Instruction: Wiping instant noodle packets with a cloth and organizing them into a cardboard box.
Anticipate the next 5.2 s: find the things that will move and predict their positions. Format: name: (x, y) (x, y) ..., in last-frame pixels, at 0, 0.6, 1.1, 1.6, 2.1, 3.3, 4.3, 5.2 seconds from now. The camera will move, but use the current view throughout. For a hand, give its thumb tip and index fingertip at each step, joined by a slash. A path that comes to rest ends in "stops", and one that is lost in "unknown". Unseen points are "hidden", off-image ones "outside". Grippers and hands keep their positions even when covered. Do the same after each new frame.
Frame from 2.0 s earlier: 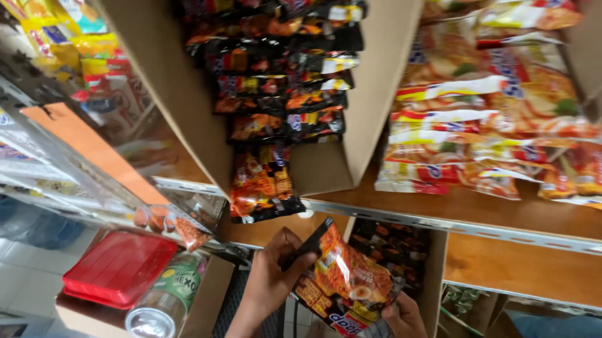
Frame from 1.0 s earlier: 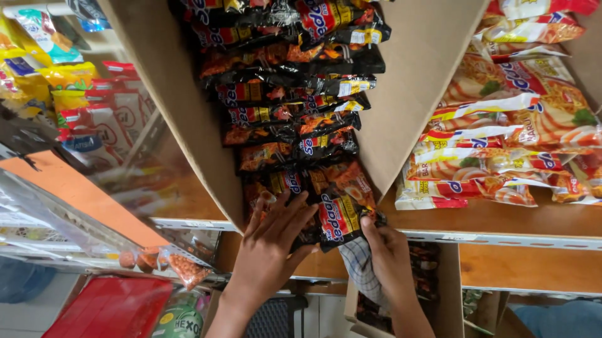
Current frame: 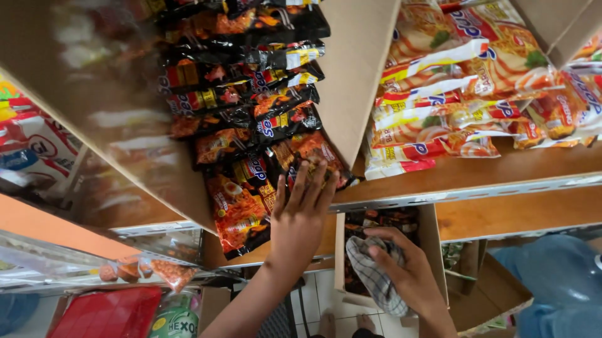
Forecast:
checkered cloth: (374, 273) (441, 307) (487, 337) (488, 333) (455, 309) (411, 297) (424, 293) (426, 323)
black and orange noodle packet: (313, 161) (307, 177) stops
black and orange noodle packet: hidden hidden hidden (394, 255) (416, 287) (387, 295) (385, 298) (420, 274)
left hand: (318, 199)/(332, 174) (368, 283)/(380, 276) (396, 252)/(390, 247) (386, 261)/(377, 258) (415, 276)/(410, 277) (372, 287)/(374, 290) (368, 288)/(371, 290) (354, 273)/(361, 242)
right hand: (373, 248)/(368, 236) (471, 292)/(443, 276) (531, 328)/(478, 302) (524, 320)/(484, 304) (458, 299)/(481, 288) (401, 307)/(409, 284) (417, 309)/(426, 282) (405, 310)/(410, 308)

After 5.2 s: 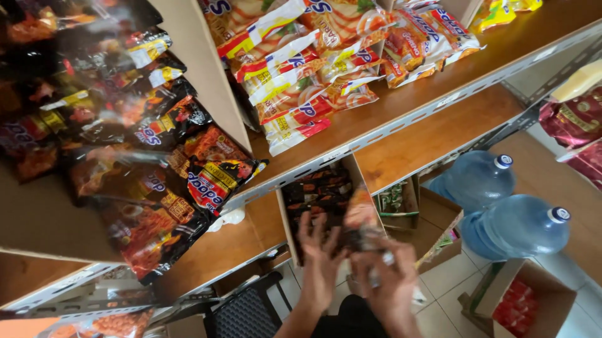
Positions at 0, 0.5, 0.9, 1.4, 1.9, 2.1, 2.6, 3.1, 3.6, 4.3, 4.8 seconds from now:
checkered cloth: (378, 260) (368, 234) (367, 210) (336, 241) (373, 233) (338, 252) (336, 246) (318, 250) (334, 248) (481, 267) (514, 235)
black and orange noodle packet: (360, 222) (338, 228) (345, 241) (332, 228) (328, 235) (330, 234) (337, 238) (341, 232) (350, 229) (408, 254) (483, 219)
left hand: (303, 244)/(306, 215) (327, 244)/(320, 210) (333, 257)/(338, 222) (303, 233)/(316, 209) (293, 233)/(309, 211) (293, 237)/(311, 212) (306, 245)/(325, 223) (307, 243)/(313, 217) (307, 239)/(331, 226) (359, 234)/(379, 225) (411, 212)/(390, 199)
right hand: (359, 257)/(361, 254) (361, 238)/(376, 215) (369, 207)/(371, 194) (332, 242)/(336, 231) (372, 237)/(374, 229) (342, 260)/(336, 251) (336, 261)/(331, 245) (315, 269)/(307, 249) (334, 270)/(340, 266) (458, 246)/(448, 237) (503, 242)/(511, 239)

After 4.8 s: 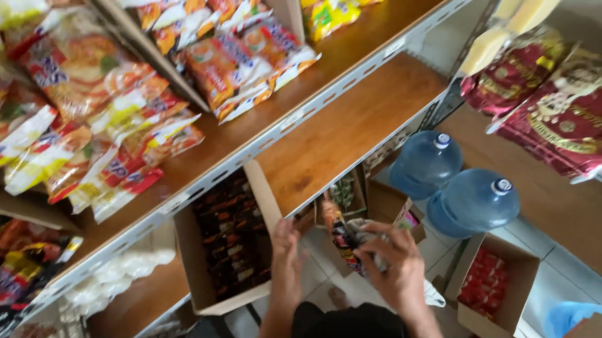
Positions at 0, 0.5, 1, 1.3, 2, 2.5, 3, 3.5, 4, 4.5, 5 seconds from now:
checkered cloth: (370, 246) (403, 230) (404, 232) (349, 264) (411, 240) (396, 243) (385, 252) (416, 274) (402, 270) (402, 235) (406, 227)
black and orange noodle packet: (341, 235) (356, 245) (368, 262) (361, 232) (359, 238) (355, 247) (360, 256) (352, 256) (374, 224) (357, 259) (357, 254)
left hand: (291, 235)/(281, 220) (327, 250)/(343, 228) (357, 278)/(367, 241) (311, 251)/(342, 247) (320, 240)/(348, 227) (339, 272)/(330, 247) (330, 252)/(358, 249) (309, 238)/(344, 229) (329, 240)/(313, 211) (331, 255)/(349, 231) (318, 242)/(346, 221)
right hand: (361, 254)/(366, 251) (390, 229)/(403, 209) (402, 224)/(407, 208) (353, 278)/(349, 259) (403, 246)/(414, 228) (383, 248)/(392, 236) (386, 250)/(391, 233) (409, 239)/(408, 232) (383, 263)/(389, 260) (395, 231)/(416, 213) (404, 225)/(406, 212)

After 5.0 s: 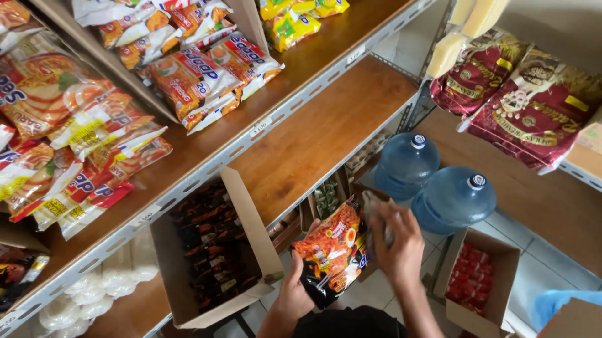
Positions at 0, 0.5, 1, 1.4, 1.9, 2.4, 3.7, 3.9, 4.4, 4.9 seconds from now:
checkered cloth: (377, 221) (358, 232) (323, 265) (253, 252) (198, 282) (207, 283) (67, 331) (180, 309) (254, 290) (271, 274)
black and orange noodle packet: (333, 252) (306, 239) (254, 258) (180, 290) outside outside outside stops
left hand: (294, 243)/(321, 221) (269, 244)/(296, 222) (225, 285)/(238, 247) (177, 334)/(148, 317) outside outside outside outside/(162, 316) (231, 261)/(232, 255) (234, 260)/(229, 253)
right hand: (375, 219)/(376, 206) (354, 231)/(357, 218) (325, 242)/(320, 226) (241, 261)/(247, 233) (192, 293)/(189, 267) (200, 298)/(200, 271) outside/(35, 320) (175, 323)/(167, 295) (247, 293)/(251, 267) (263, 274)/(278, 243)

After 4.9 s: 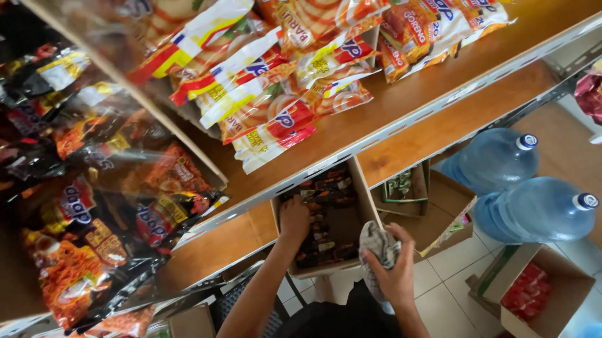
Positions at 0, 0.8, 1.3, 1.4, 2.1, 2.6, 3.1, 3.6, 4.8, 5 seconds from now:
checkered cloth: (378, 254) (347, 239) (336, 258) (362, 243) (332, 270) (329, 255) (307, 268) (399, 287) (346, 256) (394, 228)
black and orange noodle packet: (303, 203) (332, 258) (332, 238) (328, 245) (328, 240) (338, 235) (323, 233) (334, 248) (360, 236) (351, 248)
left hand: (309, 217)/(305, 209) (322, 238)/(324, 240) (298, 243)/(300, 242) (298, 246)/(300, 243) (288, 248)/(291, 247) (316, 258)/(314, 254) (287, 247)/(288, 244) (282, 238)/(293, 222) (325, 250)/(347, 237) (323, 250)/(341, 228)
right hand: (367, 251)/(394, 225) (354, 252)/(353, 243) (336, 279)/(328, 264) (356, 263)/(357, 245) (334, 284)/(340, 263) (334, 273)/(336, 264) (315, 287)/(312, 273) (405, 249)/(390, 242) (341, 274)/(337, 260) (391, 221)/(390, 209)

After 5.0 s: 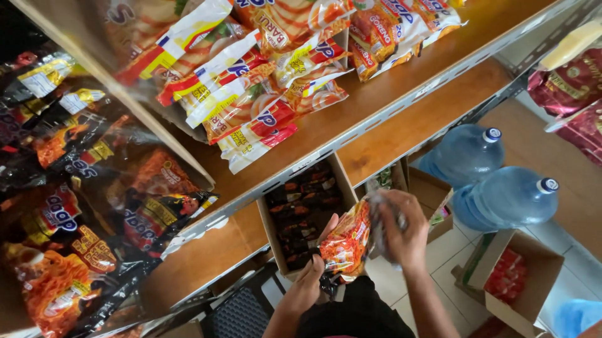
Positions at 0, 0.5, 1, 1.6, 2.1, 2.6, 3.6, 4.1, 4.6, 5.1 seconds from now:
checkered cloth: (384, 219) (361, 237) (379, 235) (389, 239) (404, 237) (385, 235) (349, 255) (372, 238) (409, 267) (415, 274)
black and orange noodle packet: (345, 244) (329, 236) (330, 236) (345, 248) (358, 253) (347, 257) (337, 242) (345, 260) (347, 263) (356, 255)
left hand: (318, 248)/(334, 226) (294, 235)/(310, 207) (293, 239)/(315, 221) (305, 249)/(331, 226) (326, 277)/(330, 253) (329, 276)/(324, 250) (300, 244)/(321, 220) (317, 253)/(338, 230) (299, 251)/(329, 233) (313, 237)/(319, 223)
right hand: (380, 213)/(378, 202) (362, 246)/(361, 236) (395, 255)/(389, 236) (389, 222)/(389, 213) (402, 231)/(405, 225) (392, 238)/(389, 228) (351, 264)/(347, 251) (371, 243)/(373, 231) (407, 238)/(402, 230) (396, 255)/(400, 253)

